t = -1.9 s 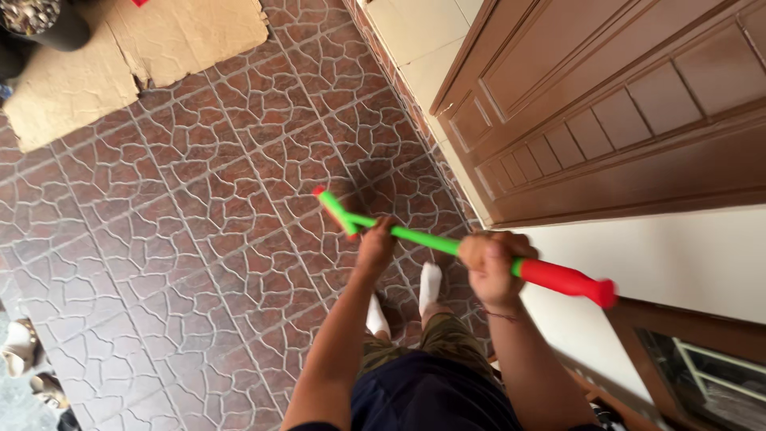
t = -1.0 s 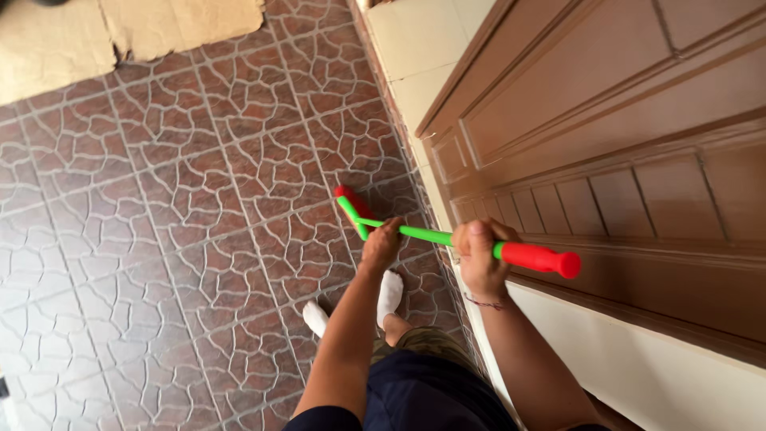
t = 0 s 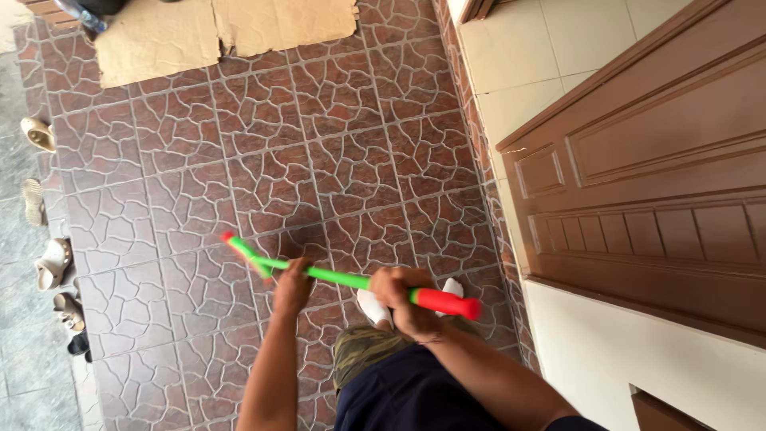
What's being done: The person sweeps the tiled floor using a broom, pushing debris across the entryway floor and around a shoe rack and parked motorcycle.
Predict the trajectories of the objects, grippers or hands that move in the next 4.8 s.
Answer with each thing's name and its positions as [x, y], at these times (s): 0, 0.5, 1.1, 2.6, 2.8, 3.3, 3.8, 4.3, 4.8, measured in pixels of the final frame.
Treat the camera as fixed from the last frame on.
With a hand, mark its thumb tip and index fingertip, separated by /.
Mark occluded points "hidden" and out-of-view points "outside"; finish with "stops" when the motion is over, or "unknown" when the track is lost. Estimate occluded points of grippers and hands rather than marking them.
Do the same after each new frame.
green and red broom: [323, 274] [455, 227] [502, 168] [464, 94] [472, 88] [415, 84] [439, 80] [553, 60] [490, 82]
left hand: [313, 275]/[311, 265] [450, 223]/[449, 212] [481, 178]/[484, 171] [462, 120]/[467, 115] [469, 119]/[471, 112] [398, 125]/[398, 111] [415, 116]/[419, 103] [543, 84]/[543, 71] [459, 116]/[465, 108]
right hand: [386, 297]/[392, 300] [482, 262]/[493, 278] [560, 150]/[560, 175] [439, 69]/[475, 78] [467, 52]/[491, 64] [453, 31]/[461, 56] [524, 35]/[530, 67] [550, 63]/[591, 72] [568, 34]/[577, 67]

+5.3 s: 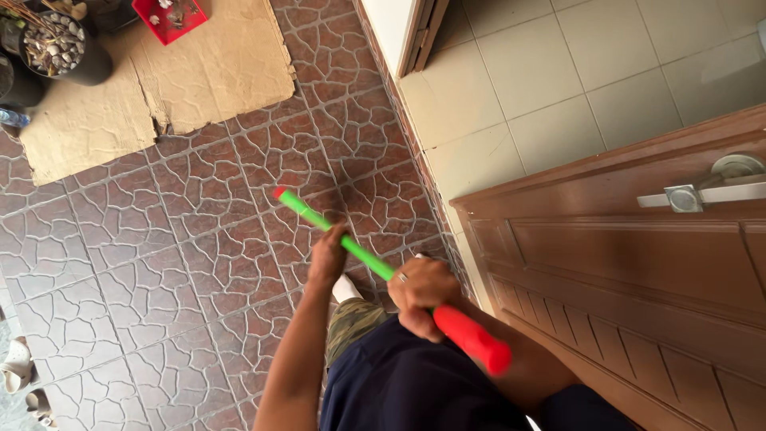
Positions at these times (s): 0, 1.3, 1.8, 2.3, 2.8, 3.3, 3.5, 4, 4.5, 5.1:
green and red broom: [357, 250] [366, 237] [411, 225] [351, 243] [236, 296] [316, 233] [358, 199] [350, 172] [315, 150] [354, 80]
left hand: [343, 238]/[347, 231] [359, 233]/[356, 229] [419, 213]/[419, 206] [349, 241]/[353, 233] [249, 295]/[238, 285] [344, 226]/[340, 214] [377, 193]/[380, 184] [350, 182]/[351, 176] [308, 173]/[305, 172] [363, 110]/[358, 107]
right hand: [399, 310]/[429, 310] [434, 266]/[452, 276] [405, 284]/[427, 294] [390, 235]/[397, 255] [262, 300]/[281, 307] [297, 272]/[329, 277] [311, 230]/[345, 235] [358, 152]/[375, 168] [398, 67]/[409, 93] outside/[434, 15]

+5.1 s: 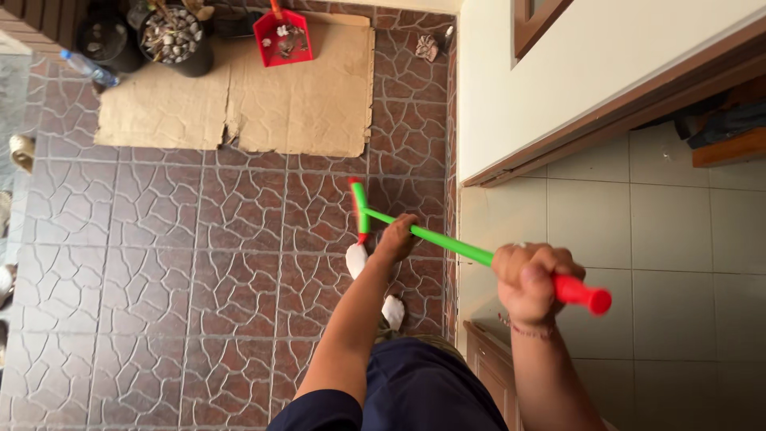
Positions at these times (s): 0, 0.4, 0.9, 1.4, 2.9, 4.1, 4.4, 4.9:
green and red broom: [429, 236] [328, 238] [381, 176] [416, 159] [365, 140] [369, 116] [354, 186] [374, 290]
left hand: [421, 232]/[417, 227] [322, 249]/[317, 240] [382, 199]/[381, 189] [427, 179]/[422, 177] [366, 170]/[361, 170] [369, 142]/[367, 143] [355, 198]/[356, 211] [372, 283]/[379, 290]
right hand: [528, 265]/[541, 285] [415, 216]/[413, 231] [513, 122]/[518, 156] [420, 133]/[439, 159] [412, 64]/[434, 74] [416, 17]/[438, 28] [377, 68]/[395, 76] [339, 249]/[354, 229]

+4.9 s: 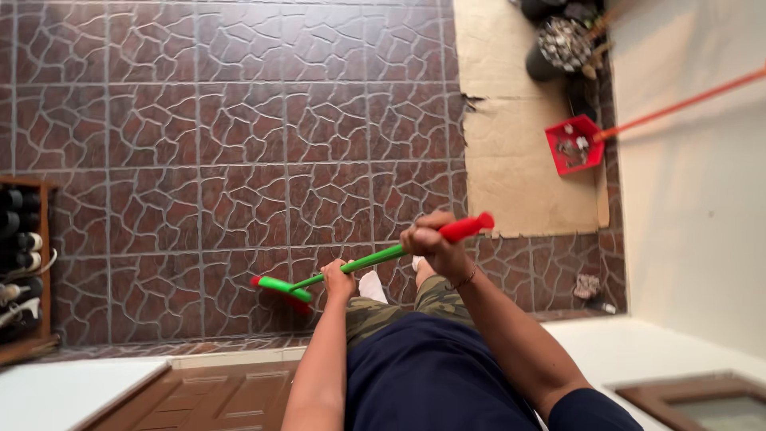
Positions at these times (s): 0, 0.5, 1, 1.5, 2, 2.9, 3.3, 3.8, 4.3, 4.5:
green and red broom: [359, 263] [390, 162] [383, 188] [374, 175] [349, 33] [320, 81] outside [335, 26] outside outside
left hand: [354, 257]/[347, 264] [385, 155]/[377, 162] [368, 205]/[364, 212] [360, 183]/[356, 188] [343, 57]/[339, 66] [326, 101]/[323, 108] [313, 18]/[309, 28] [338, 80]/[335, 90] outside [316, 8]/[312, 15]
right hand: [419, 232]/[438, 244] [437, 208]/[467, 194] [452, 109]/[452, 125] [415, 148]/[436, 139] outside [330, 37]/[353, 28] outside outside outside outside

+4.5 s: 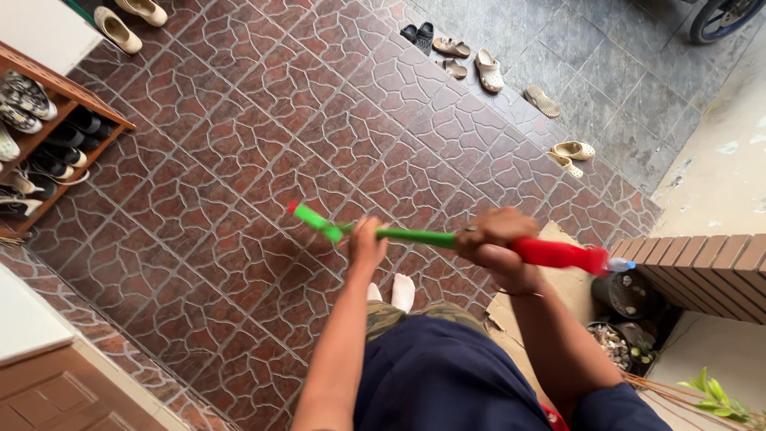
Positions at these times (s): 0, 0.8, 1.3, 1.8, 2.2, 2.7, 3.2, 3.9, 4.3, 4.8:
green and red broom: [396, 233] [386, 232] [480, 120] [446, 170] [517, 113] [532, 69] [448, 136] outside [519, 11] [604, 0]
left hand: [386, 228]/[379, 229] [378, 225]/[373, 229] [446, 137]/[441, 141] [421, 198]/[414, 203] [490, 129]/[483, 133] [492, 98]/[486, 93] [421, 170]/[419, 166] [500, 20]/[494, 27] [489, 64]/[479, 60] [558, 44]/[550, 48]
right hand: [489, 255]/[504, 261] [411, 246]/[440, 242] [608, 81]/[622, 99] [519, 94]/[524, 109] [580, 74]/[593, 92] [678, 1]/[662, 42] [509, 65]/[520, 87] outside outside outside

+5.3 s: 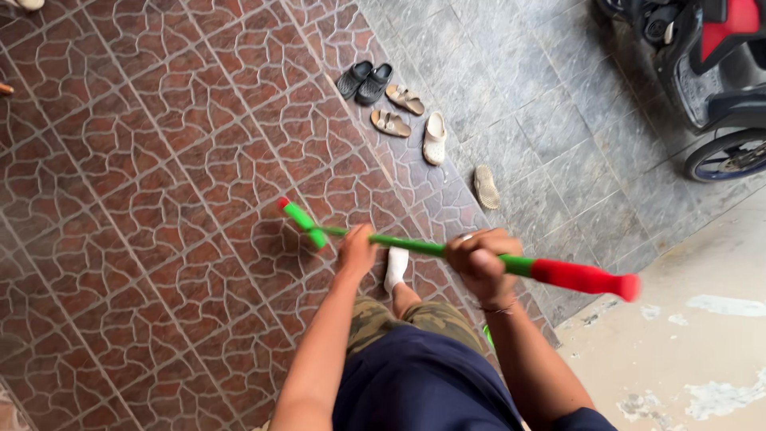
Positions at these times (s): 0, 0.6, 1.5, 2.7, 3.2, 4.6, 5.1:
green and red broom: [389, 241] [387, 332] [393, 346] [426, 342] [506, 303] [498, 306] [429, 331]
left hand: [376, 244]/[371, 234] [391, 294]/[384, 293] [382, 318]/[374, 318] [397, 320]/[392, 320] [485, 268]/[478, 268] [474, 271]/[471, 271] [399, 306]/[396, 304]
right hand: [479, 255]/[488, 270] outside/[425, 427] [469, 375]/[483, 380] [513, 360]/[527, 366] [565, 401]/[587, 403] [584, 411]/[593, 398] [544, 389]/[547, 387]

